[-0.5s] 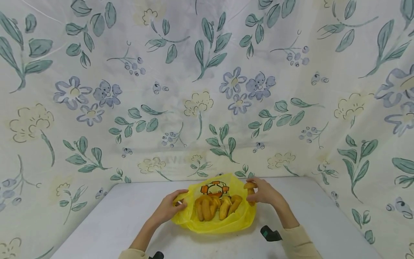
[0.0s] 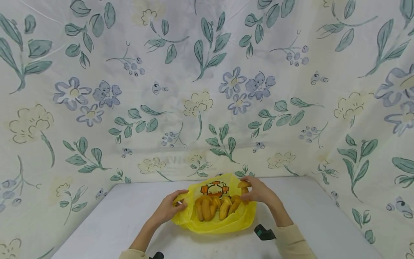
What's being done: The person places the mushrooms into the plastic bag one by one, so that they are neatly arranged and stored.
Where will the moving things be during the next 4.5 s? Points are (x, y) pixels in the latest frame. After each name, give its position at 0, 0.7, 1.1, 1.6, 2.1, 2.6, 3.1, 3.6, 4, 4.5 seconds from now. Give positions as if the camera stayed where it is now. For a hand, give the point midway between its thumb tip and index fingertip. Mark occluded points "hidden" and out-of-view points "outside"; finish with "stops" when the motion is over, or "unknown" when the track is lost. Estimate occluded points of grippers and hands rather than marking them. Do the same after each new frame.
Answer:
yellow-brown mushroom: (245, 189) (236, 190) (231, 192) (228, 193) (224, 195) (223, 197) (222, 197) (222, 198) (219, 205) (218, 206)
right hand: (229, 188) (222, 190) (218, 191) (213, 193) (211, 194) stops

